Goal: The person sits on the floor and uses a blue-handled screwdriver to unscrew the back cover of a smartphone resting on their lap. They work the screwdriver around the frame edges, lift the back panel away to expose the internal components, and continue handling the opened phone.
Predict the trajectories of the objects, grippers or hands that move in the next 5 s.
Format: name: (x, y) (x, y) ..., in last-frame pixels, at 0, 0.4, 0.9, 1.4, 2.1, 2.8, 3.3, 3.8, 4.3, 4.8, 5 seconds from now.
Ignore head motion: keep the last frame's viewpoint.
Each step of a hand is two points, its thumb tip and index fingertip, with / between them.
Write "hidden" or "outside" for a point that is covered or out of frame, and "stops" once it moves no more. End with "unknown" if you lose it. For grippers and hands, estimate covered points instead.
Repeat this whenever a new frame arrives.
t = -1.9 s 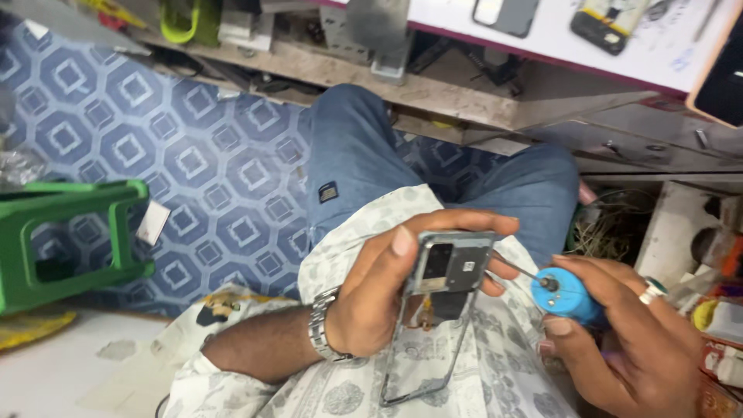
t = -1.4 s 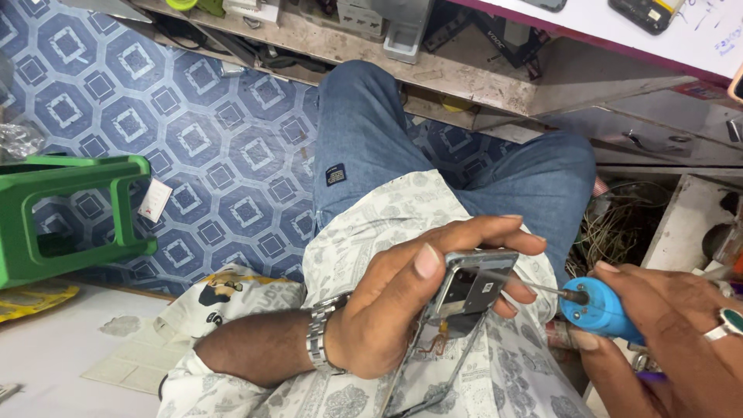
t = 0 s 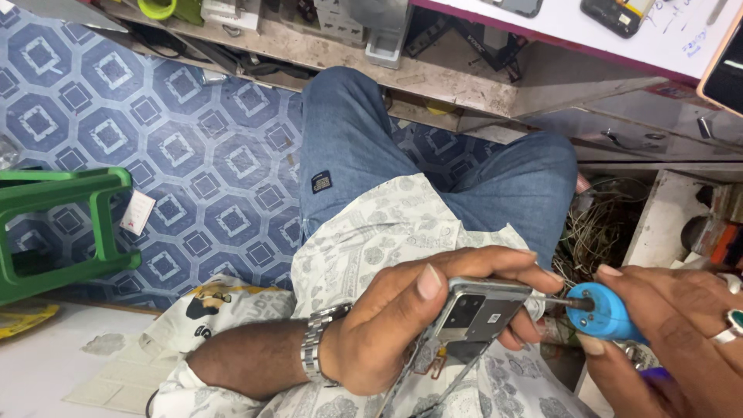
grey smartphone back frame: (449, 354) (454, 355) (453, 355) (452, 352) (446, 352) (436, 351) (434, 352) (434, 347) stops
blue-handled electric screwdriver: (600, 312) (595, 307) (607, 315) (594, 312) (604, 316) (652, 324) (652, 332) (644, 332) (633, 336) (619, 340) (610, 348)
left hand: (429, 266)/(514, 262) (437, 268)/(520, 270) (433, 267)/(523, 271) (436, 267)/(521, 284) (428, 263)/(518, 286) (429, 271)/(511, 279) (429, 268)/(509, 285) (429, 264)/(507, 281) (429, 260)/(507, 275) (425, 259)/(500, 275) (429, 259)/(500, 275)
right hand: (578, 334)/(601, 278) (575, 325)/(598, 269) (578, 331)/(605, 273) (573, 335)/(592, 277) (585, 336)/(608, 279) (621, 350)/(643, 285) (624, 354)/(648, 287) (627, 357)/(652, 285) (615, 361)/(637, 292) (602, 366)/(624, 297) (604, 371)/(619, 301)

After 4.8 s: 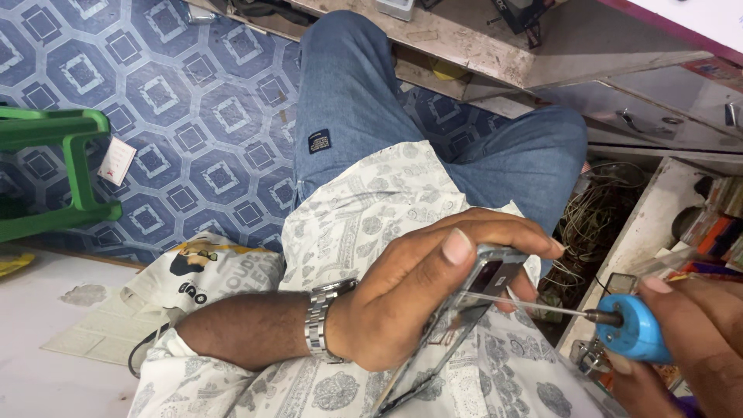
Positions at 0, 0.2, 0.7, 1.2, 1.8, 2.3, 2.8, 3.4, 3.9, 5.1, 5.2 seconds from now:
grey smartphone back frame: (452, 325) (451, 325) (450, 325) (439, 276) (434, 283) (453, 282) (435, 275) (511, 146) (480, 280) (436, 284) (437, 284)
blue-handled electric screwdriver: (632, 327) (621, 334) (652, 315) (532, 285) (500, 272) (519, 276) (510, 268) (568, 252) (571, 283) (559, 278) (553, 282)
left hand: (454, 231)/(531, 254) (458, 231)/(530, 254) (453, 235)/(526, 255) (409, 171)/(489, 179) (511, 221)/(515, 205) (310, 23)/(331, 52) (419, 180)/(428, 184) (409, 186)/(403, 170) (360, 176)/(431, 218) (398, 190)/(489, 212) (399, 184)/(491, 210)
right hand: (607, 351)/(647, 284) (608, 356)/(640, 288) (618, 335)/(659, 275) (587, 299)/(516, 259) (544, 280)/(493, 244) (551, 279)/(499, 255) (538, 267)/(482, 249) (620, 251)/(549, 205) (627, 292)/(539, 268) (584, 296)/(550, 251) (575, 300)/(545, 254)

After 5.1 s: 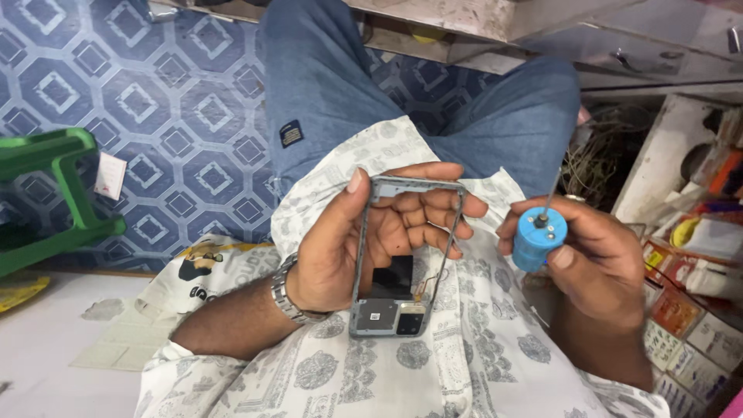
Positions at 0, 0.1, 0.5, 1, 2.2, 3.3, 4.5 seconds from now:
grey smartphone back frame: (404, 258) (406, 257) (379, 237) (357, 173) (388, 244) (373, 265) (375, 265)
blue-handled electric screwdriver: (539, 236) (533, 240) (516, 256) (486, 277) (527, 241) (492, 265) (492, 268)
left hand: (354, 168)/(452, 178) (354, 162)/(454, 176) (301, 136)/(419, 132) (234, 143)/(348, 90) (379, 203)/(430, 144) (341, 237)/(400, 147) (349, 209)/(420, 178)
right hand: (563, 251)/(529, 209) (553, 256)/(524, 213) (527, 273)/(504, 237) (518, 272)/(457, 237) (520, 263)/(509, 213) (484, 288)/(495, 236) (483, 291)/(495, 239)

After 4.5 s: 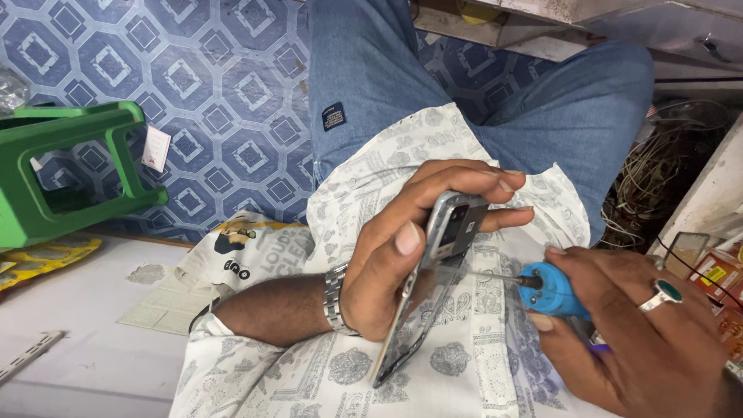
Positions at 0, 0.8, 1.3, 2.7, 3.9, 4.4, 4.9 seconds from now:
grey smartphone back frame: (428, 288) (422, 285) (416, 276) stops
blue-handled electric screwdriver: (551, 290) (583, 290) (572, 297) (559, 308) stops
left hand: (405, 224)/(486, 190) (405, 220)/(482, 187) (398, 208)/(478, 175) (395, 211)/(475, 180) stops
right hand: (538, 314)/(559, 259) (572, 313)/(595, 264) (563, 320)/(585, 267) (550, 335)/(568, 280) stops

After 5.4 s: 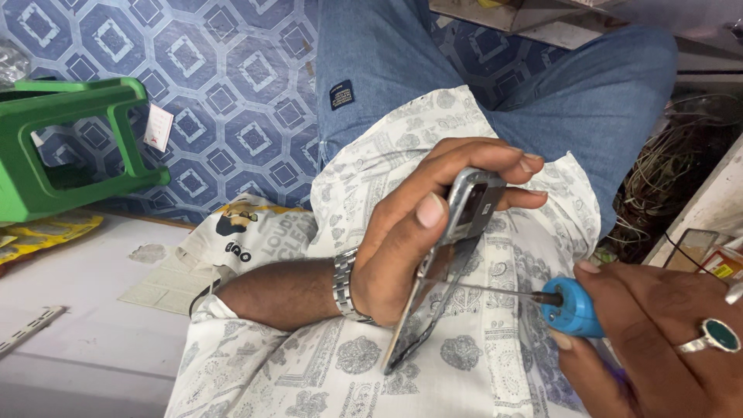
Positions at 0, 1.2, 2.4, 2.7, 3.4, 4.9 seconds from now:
left hand: (429, 196)/(505, 164) (420, 199)/(492, 153) (421, 198)/(484, 162) stops

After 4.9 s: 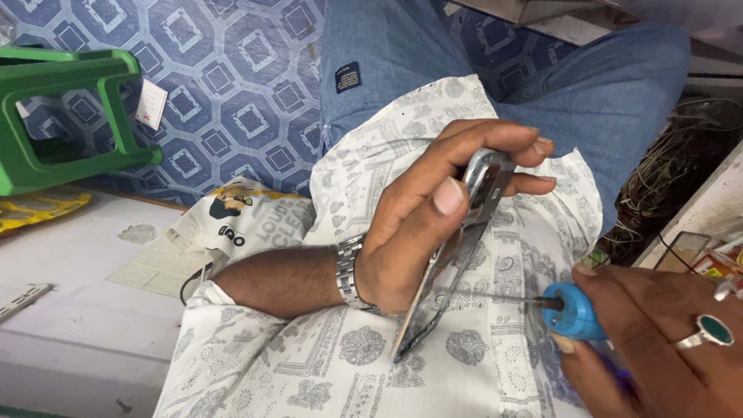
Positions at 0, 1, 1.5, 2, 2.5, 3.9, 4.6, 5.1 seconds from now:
grey smartphone back frame: (453, 253) (452, 246) (447, 245) (446, 248) (472, 245) (530, 229) (482, 222) (468, 213)
blue-handled electric screwdriver: (572, 311) (566, 306) (547, 320) (553, 333) (621, 283) (622, 275) (584, 278) (596, 274)
left hand: (447, 188)/(510, 154) (443, 180)/(511, 146) (445, 179)/(500, 155) (444, 183)/(502, 152) (457, 132)/(546, 91) outside/(564, 42) (401, 403)/(486, 137) (402, 389)/(489, 132)
right hand: (564, 339)/(579, 283) (561, 335)/(573, 276) (547, 350)/(551, 289) (555, 367)/(551, 301) (678, 311)/(563, 236) (626, 305)/(615, 215) (567, 297)/(585, 235) (582, 289)/(599, 235)

